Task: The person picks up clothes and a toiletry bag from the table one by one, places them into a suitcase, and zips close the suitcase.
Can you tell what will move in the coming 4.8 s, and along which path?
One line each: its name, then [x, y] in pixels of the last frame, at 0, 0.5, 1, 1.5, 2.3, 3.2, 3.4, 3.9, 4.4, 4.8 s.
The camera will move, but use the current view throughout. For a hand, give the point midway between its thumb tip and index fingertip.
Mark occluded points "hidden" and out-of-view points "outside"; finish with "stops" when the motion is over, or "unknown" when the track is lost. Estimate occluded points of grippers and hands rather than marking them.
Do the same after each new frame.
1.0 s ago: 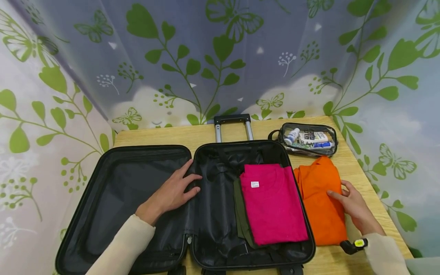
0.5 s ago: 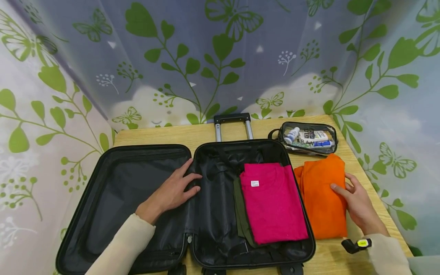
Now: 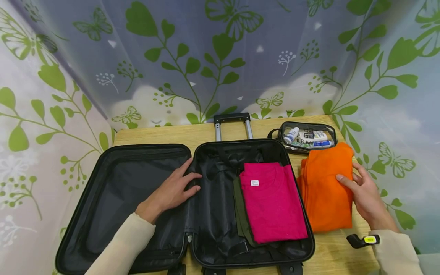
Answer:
folded orange garment: [327, 189] [332, 183] [333, 176] [325, 176] [293, 186] [266, 196] [266, 198] [270, 202] stops
right hand: [335, 166] [342, 159] [343, 151] [337, 150] [299, 157] [273, 166] [270, 170] [277, 172] [285, 168] [279, 172]

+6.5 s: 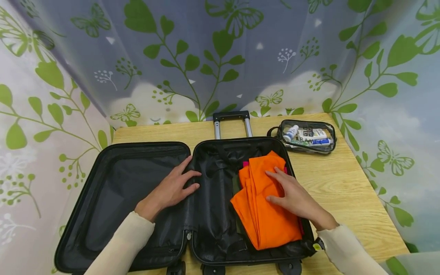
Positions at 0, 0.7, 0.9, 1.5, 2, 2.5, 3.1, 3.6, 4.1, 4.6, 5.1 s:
right hand: [264, 182] [276, 170] [279, 166] [295, 150] [308, 143] [317, 136] [316, 132] [316, 135] [315, 142] [315, 147] [315, 154]

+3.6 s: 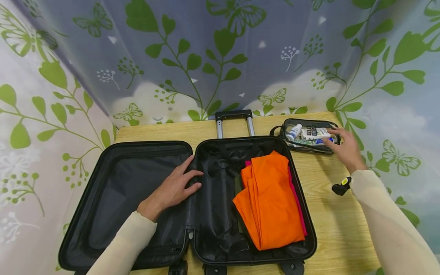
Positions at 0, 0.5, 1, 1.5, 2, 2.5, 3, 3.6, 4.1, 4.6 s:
clear toiletry bag with black trim: [311, 135] [311, 135] [311, 136] [314, 139] [314, 143] [315, 145] [315, 146] [314, 146] [316, 146] [319, 148]
right hand: [320, 134] [318, 142] [319, 147] [318, 153] [316, 161] [318, 165] [330, 145] [325, 139] [326, 147] [328, 151]

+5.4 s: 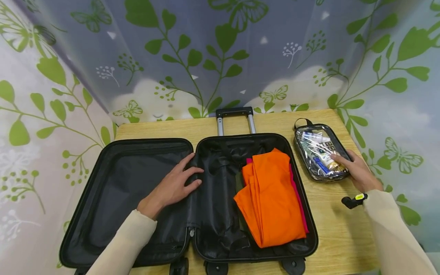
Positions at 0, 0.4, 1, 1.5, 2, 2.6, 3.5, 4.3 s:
clear toiletry bag with black trim: [322, 151] [329, 151] [335, 141] [323, 143] [306, 151] [275, 163] [238, 181] [223, 189]
right hand: [328, 152] [338, 153] [346, 146] [338, 147] [320, 150] [290, 159] [255, 178] [235, 186]

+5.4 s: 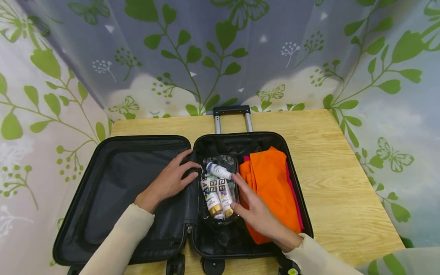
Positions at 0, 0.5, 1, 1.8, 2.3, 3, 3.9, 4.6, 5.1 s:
right hand: [231, 187] [230, 189] [231, 189] [245, 180] [256, 177] [279, 171] [284, 177] stops

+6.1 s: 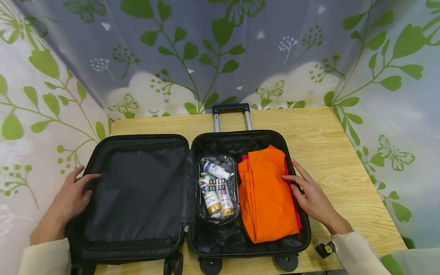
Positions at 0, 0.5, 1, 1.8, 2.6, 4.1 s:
black suitcase lid: [130, 197] [131, 196] [131, 196] [131, 197] [128, 195] [115, 192]
left hand: [101, 180] [93, 179] [87, 182] [88, 187] [81, 186] [65, 178]

